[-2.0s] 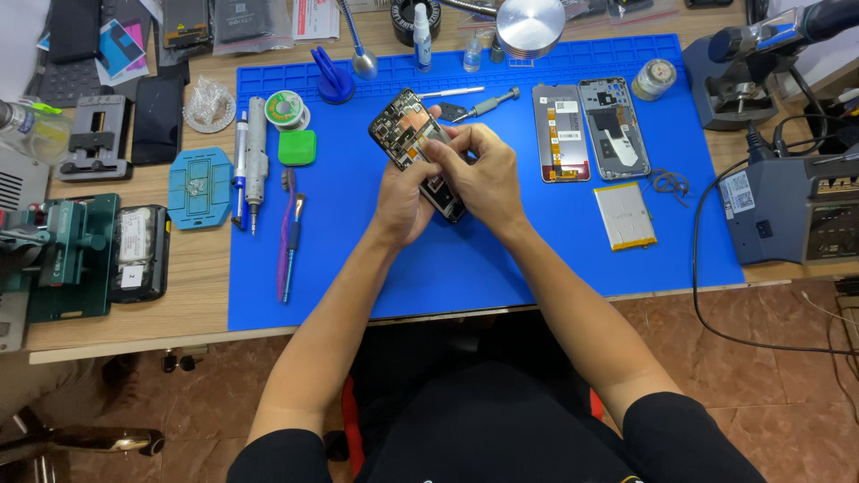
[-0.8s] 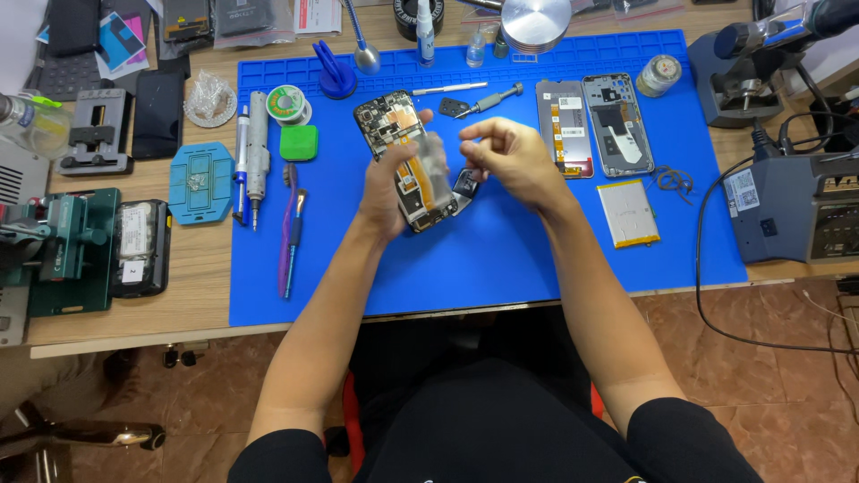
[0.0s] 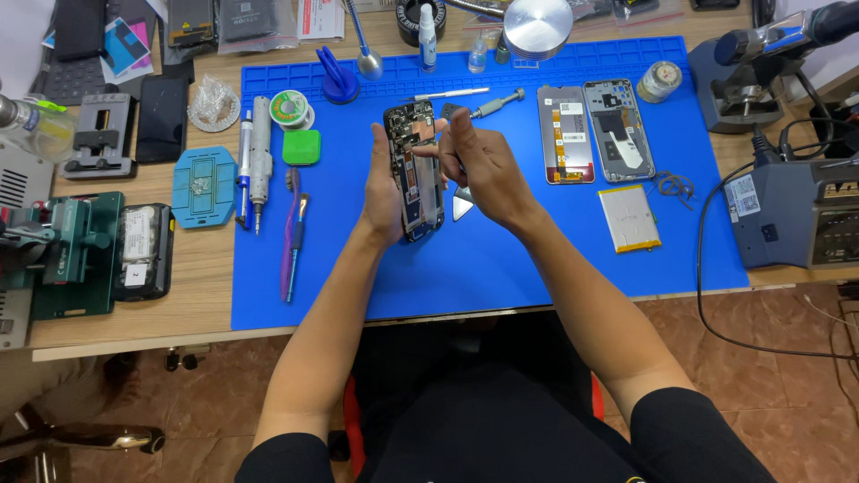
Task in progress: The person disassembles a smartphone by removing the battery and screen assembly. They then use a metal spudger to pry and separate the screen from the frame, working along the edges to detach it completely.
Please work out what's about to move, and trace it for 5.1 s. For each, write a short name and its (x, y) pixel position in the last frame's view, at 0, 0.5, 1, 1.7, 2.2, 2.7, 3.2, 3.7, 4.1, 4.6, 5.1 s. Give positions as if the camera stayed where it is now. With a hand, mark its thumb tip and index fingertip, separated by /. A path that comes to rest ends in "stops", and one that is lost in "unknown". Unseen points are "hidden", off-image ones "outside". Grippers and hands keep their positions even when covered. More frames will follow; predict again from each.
smartphone mid-frame with circuit board: (415, 170) (417, 171) (409, 168) (403, 155) (396, 151) (392, 156) (393, 158) (392, 158) (390, 156) (393, 156) (398, 159)
left hand: (373, 132)/(453, 154) (381, 139)/(449, 166) (367, 126)/(434, 143) (360, 137)/(428, 136) (345, 138)/(415, 109) (330, 134)/(424, 125) (340, 128)/(417, 114) (335, 131)/(414, 114) (332, 129)/(411, 113) (351, 129)/(413, 115) (354, 127)/(419, 127)
right hand: (457, 115)/(449, 187) (448, 107)/(453, 181) (418, 168)/(405, 145) (409, 183)/(423, 154) (403, 204)/(407, 183) (422, 179)/(428, 180) (434, 175)/(440, 175) (444, 150)/(452, 142) (450, 155)/(453, 145) (393, 165)/(392, 149) (394, 180)/(407, 141)

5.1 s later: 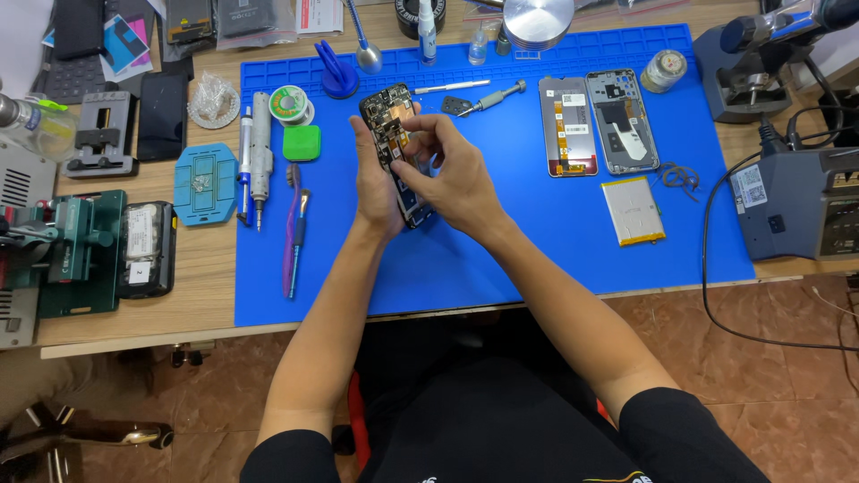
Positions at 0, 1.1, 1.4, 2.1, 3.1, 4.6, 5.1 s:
smartphone mid-frame with circuit board: (399, 154) (388, 141) (400, 132) (417, 126) (407, 134) (427, 132) (435, 126)
metal pry tool with black handle: (463, 196) (463, 196) (463, 196) (463, 196) (489, 177) (469, 142) (456, 130)
left hand: (354, 122)/(420, 121) (335, 123)/(391, 109) (378, 124)/(398, 108) (431, 160)/(411, 108) (420, 153)/(378, 109) (456, 165)/(393, 101) (456, 173)/(405, 101)
right hand: (395, 175)/(407, 136) (404, 211)/(411, 184) (419, 197)/(423, 167) (442, 187)/(438, 168) (466, 190)/(488, 174) (448, 142)/(456, 135) (443, 140)/(445, 134)

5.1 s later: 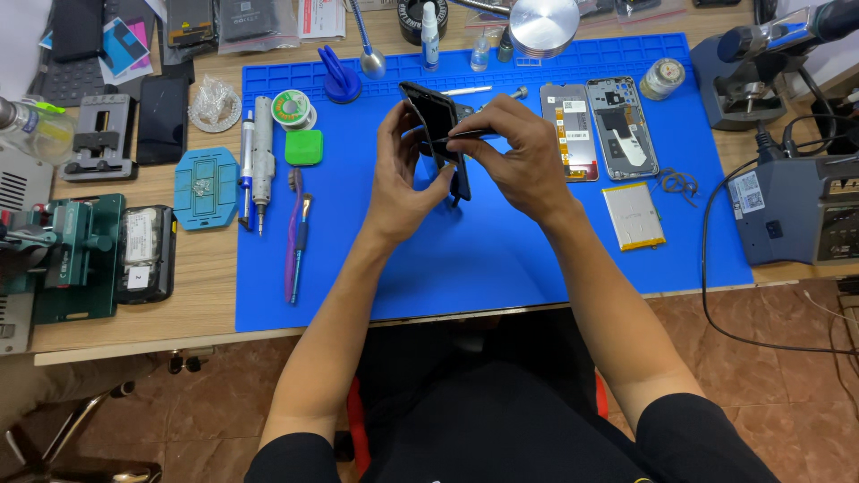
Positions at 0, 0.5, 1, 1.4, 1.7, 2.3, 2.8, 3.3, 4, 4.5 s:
smartphone mid-frame with circuit board: (439, 131) (408, 135) (417, 125) (439, 121) (455, 126) (464, 129) (476, 125) (503, 116) (512, 118) (514, 119)
cracked black phone screen: (428, 145) (400, 142) (400, 151) (392, 150) (402, 153) (407, 151) (408, 151) (388, 144) (322, 142) (323, 157)
metal pry tool with black handle: (463, 136) (510, 175) (507, 190) (505, 201) stops
left hand: (459, 177)/(410, 106) (424, 154)/(376, 107) (417, 154)/(393, 116) (393, 160)/(408, 141) (395, 149)/(416, 135) (414, 136)/(423, 135) (411, 133)/(421, 127) (381, 126)/(397, 118) (263, 121)/(326, 104) (264, 129)/(337, 114)
right hand: (449, 145)/(451, 139) (485, 189)/(491, 174) (473, 181)/(460, 175) (488, 166)/(469, 158) (495, 162)/(485, 152) (487, 164)/(485, 156) (492, 155)/(483, 150) (514, 142)/(508, 137) (523, 141)/(517, 136) (523, 146)/(517, 137)

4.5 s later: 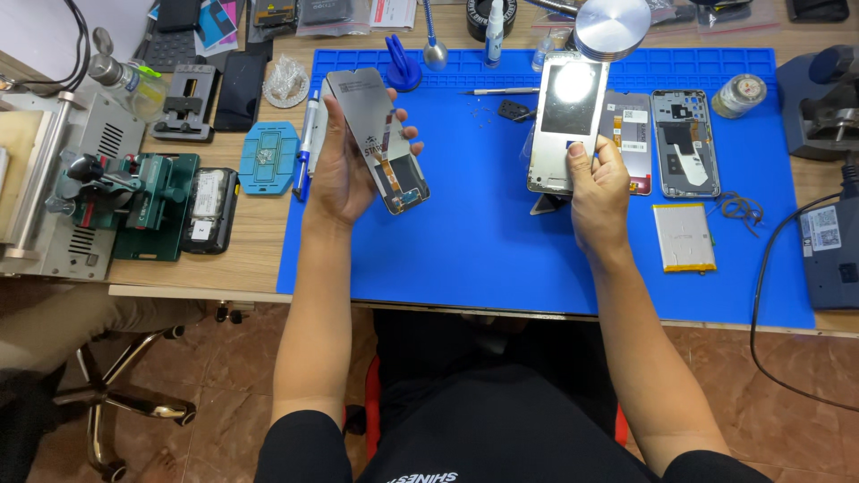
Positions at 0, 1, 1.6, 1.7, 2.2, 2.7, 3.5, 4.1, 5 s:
smartphone mid-frame with circuit board: (569, 123) (556, 128) (549, 129) (550, 130) (546, 131) (504, 165) (479, 144) (487, 156) (493, 154)
cracked black phone screen: (377, 140) (405, 136) (404, 158) stops
left hand: (327, 108)/(396, 100) (441, 114)/(381, 109) (431, 150)/(374, 135) (431, 148)/(374, 133) (474, 140)/(467, 114) (468, 135)/(537, 132) (441, 106)/(516, 118) (451, 125)/(513, 134) (459, 125)/(520, 133)
right hand: (575, 151)/(571, 142) (563, 153)/(558, 147) (563, 157)/(559, 145) (561, 158)/(555, 146) (564, 158)/(553, 144) (534, 187)/(520, 182) (558, 212)/(554, 187) (544, 220)/(533, 207) (528, 210)/(537, 217)

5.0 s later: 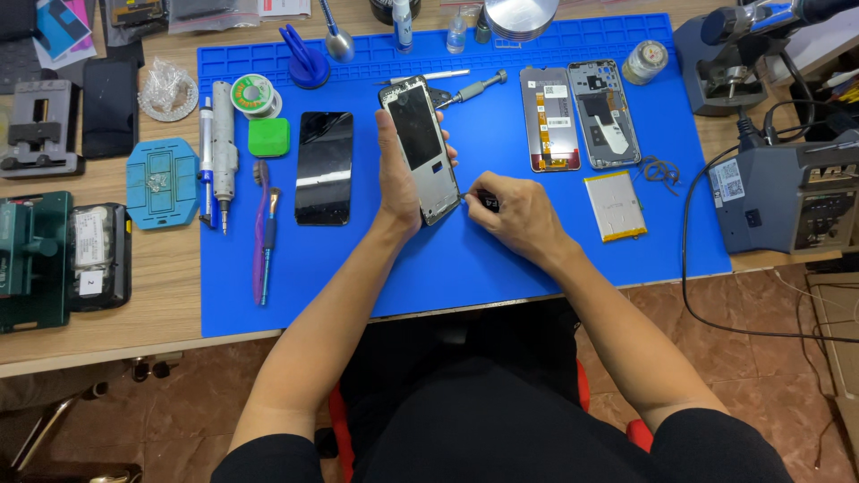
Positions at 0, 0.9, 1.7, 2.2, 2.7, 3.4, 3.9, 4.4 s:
metal pry tool with black handle: (485, 200) (485, 187) (483, 153) (464, 97) (466, 122) (475, 188) (479, 176) (473, 181)
left hand: (378, 123)/(445, 123) (374, 123)/(442, 124) (381, 118)/(446, 124) (386, 117)/(446, 129) (390, 120)/(445, 135) (386, 121)/(444, 127) (371, 125)/(431, 130) (362, 124)/(426, 121)
right hand: (466, 202)/(476, 207) (463, 186)/(467, 191) (466, 154)/(469, 162) (446, 96)/(449, 97) (447, 126)/(457, 129) (461, 189)/(470, 197) (486, 186)/(483, 181) (469, 187)/(462, 177)

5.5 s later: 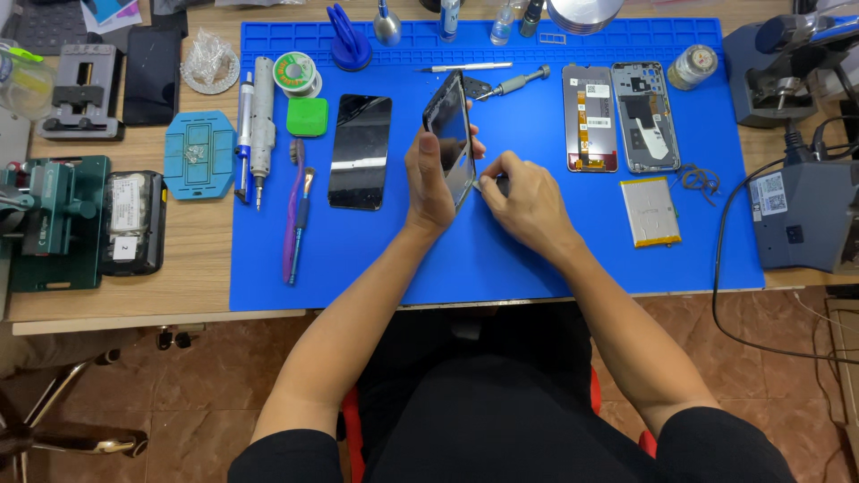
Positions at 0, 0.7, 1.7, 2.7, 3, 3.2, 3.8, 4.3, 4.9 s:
smartphone mid-frame with circuit board: (451, 138) (451, 139) (448, 141) (449, 136) (361, 111) (362, 120) (405, 128) (453, 157) (463, 166)
metal pry tool with black handle: (495, 184) (497, 186) (481, 211) (525, 171) stops
silver precision craft knife: (468, 67) (468, 67) (468, 67) (468, 67) (468, 67) (468, 67) (462, 57) (559, 172) (522, 200)
left hand: (422, 140)/(467, 112) (426, 147)/(468, 113) (416, 148)/(461, 116) (426, 103)/(482, 100) (320, 113)/(382, 91) (303, 119)/(368, 81) (353, 102)/(435, 95) (455, 125)/(485, 132) (487, 153)/(485, 151)
right hand: (485, 188)/(490, 186) (483, 190)/(487, 189) (465, 214)/(473, 212) (319, 221)/(314, 212) (328, 203)/(320, 187) (484, 78)/(477, 73) (467, 62)/(471, 64) (532, 172)/(526, 161) (506, 191)/(501, 167)

